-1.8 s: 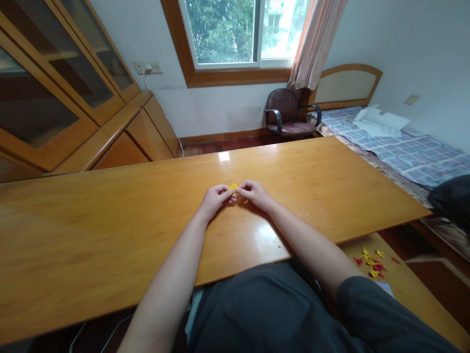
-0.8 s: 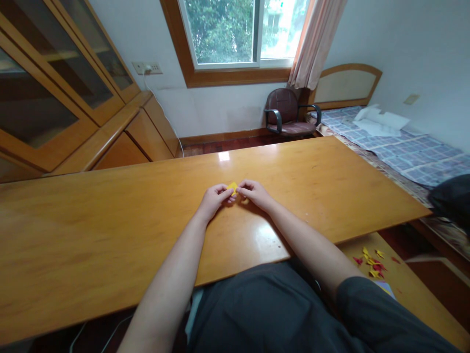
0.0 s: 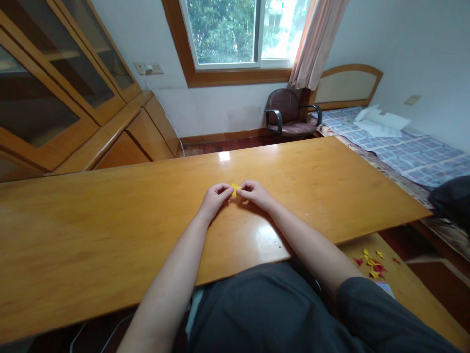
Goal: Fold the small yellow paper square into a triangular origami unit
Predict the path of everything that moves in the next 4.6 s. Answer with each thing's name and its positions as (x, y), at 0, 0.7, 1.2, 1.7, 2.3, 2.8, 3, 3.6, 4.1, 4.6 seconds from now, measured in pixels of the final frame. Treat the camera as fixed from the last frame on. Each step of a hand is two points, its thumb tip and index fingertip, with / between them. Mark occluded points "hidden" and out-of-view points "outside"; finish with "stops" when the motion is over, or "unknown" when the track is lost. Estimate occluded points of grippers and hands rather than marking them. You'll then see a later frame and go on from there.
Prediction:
right hand: (236, 192)/(241, 194) (237, 191)/(240, 194) (237, 192)/(242, 197) (236, 193)/(240, 200) (238, 188)/(243, 195) (238, 188)/(243, 195) (238, 187)/(243, 195) (237, 190)/(237, 191) (238, 193)/(239, 195) (246, 189)/(245, 190)

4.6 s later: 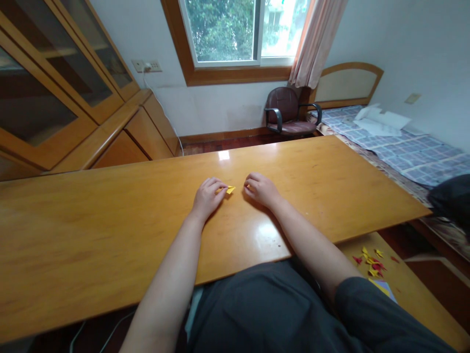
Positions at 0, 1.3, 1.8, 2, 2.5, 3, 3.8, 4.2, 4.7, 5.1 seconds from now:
right hand: (246, 188)/(245, 189) (239, 193)/(238, 195) (242, 190)/(240, 191) (242, 189)/(240, 190) (241, 190)/(238, 188) (238, 191)/(238, 190) (240, 194)/(238, 195) (239, 192)/(238, 193) (239, 192)/(240, 195) (238, 194)/(239, 197)

